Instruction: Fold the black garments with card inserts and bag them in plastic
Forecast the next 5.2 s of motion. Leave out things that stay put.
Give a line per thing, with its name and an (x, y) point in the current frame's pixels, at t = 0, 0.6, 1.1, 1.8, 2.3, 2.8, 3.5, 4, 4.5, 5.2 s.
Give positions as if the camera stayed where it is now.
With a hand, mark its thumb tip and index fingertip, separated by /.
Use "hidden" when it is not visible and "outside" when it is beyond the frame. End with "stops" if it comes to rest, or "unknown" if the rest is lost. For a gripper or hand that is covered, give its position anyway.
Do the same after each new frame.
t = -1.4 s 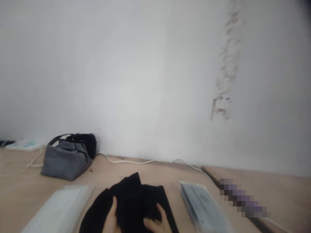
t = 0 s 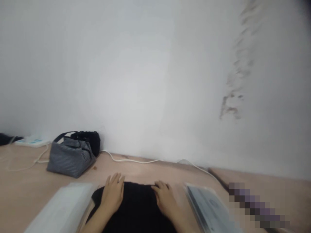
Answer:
plastic bag with printed card insert: (210, 209) (210, 209) (210, 209) (216, 216) (192, 206) (122, 212) (125, 209) (125, 214) (128, 217) (130, 213)
left hand: (119, 185)/(123, 178) (118, 190)/(122, 189) unknown

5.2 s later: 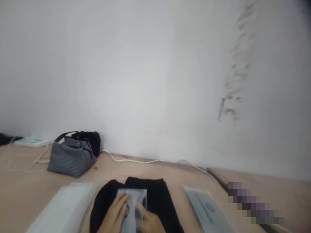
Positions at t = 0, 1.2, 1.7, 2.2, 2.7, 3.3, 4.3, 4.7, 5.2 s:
black fabric garment: (153, 197) (137, 212) (145, 212) (142, 212) (141, 205) (135, 203) (139, 210) stops
plastic bag with printed card insert: (131, 210) (64, 211) stops
left hand: (124, 207)/(128, 197) (124, 214)/(128, 206) (131, 198)/(132, 191) (126, 222)/(127, 199) (125, 191)/(126, 178) (108, 184)/(111, 173) outside/(113, 219) outside/(132, 208) (123, 196)/(123, 202)
right hand: (134, 225)/(126, 218) (172, 231)/(153, 214) (168, 222)/(157, 195) (177, 213)/(167, 210) (175, 197)/(162, 194) (160, 185)/(154, 182) outside outside/(150, 214) (199, 213)/(199, 211)

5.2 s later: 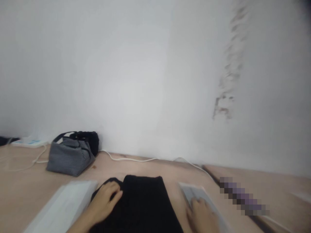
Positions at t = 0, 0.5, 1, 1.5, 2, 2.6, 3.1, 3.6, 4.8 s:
plastic bag with printed card insert: (202, 204) (203, 206) (183, 194) (124, 209) (124, 213) (122, 214) (123, 217) (123, 212) (66, 208)
left hand: (120, 192)/(120, 197) (127, 179)/(130, 172) (127, 226)/(131, 205) (120, 201)/(121, 192) (137, 227)/(140, 206) (134, 219)/(137, 203) (133, 218)/(137, 204) (126, 211)/(132, 200) (71, 194)/(71, 188)
right hand: (192, 206)/(193, 204) (192, 207)/(185, 206) (189, 198)/(183, 195) unknown

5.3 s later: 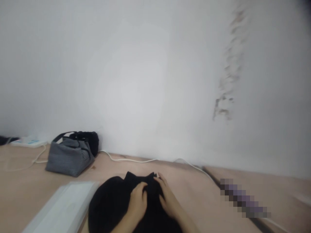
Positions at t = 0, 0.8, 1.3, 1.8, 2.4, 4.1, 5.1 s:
black fabric garment: (129, 204) (142, 204) (136, 204) (132, 202) (134, 205) hidden (139, 175)
left hand: (143, 193)/(147, 185) (131, 202)/(141, 186) (103, 191)/(106, 168) (118, 179)/(120, 179) (102, 232)/(114, 221) unknown
right hand: (164, 198)/(154, 179) (167, 202)/(158, 197) (169, 198)/(160, 193) (158, 182)/(154, 183) outside unknown

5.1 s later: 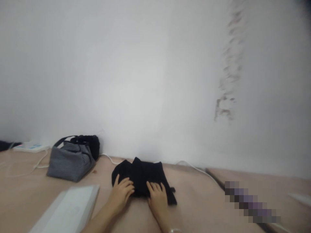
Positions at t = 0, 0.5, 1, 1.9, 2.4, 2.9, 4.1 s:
black fabric garment: hidden hidden (138, 224) (142, 231) outside (138, 228) (143, 222)

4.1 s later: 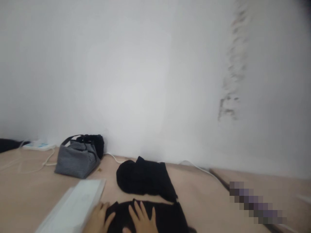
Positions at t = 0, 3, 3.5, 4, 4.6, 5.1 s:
black fabric garment: (148, 219) hidden (146, 219) (145, 224) (144, 221) (142, 223)

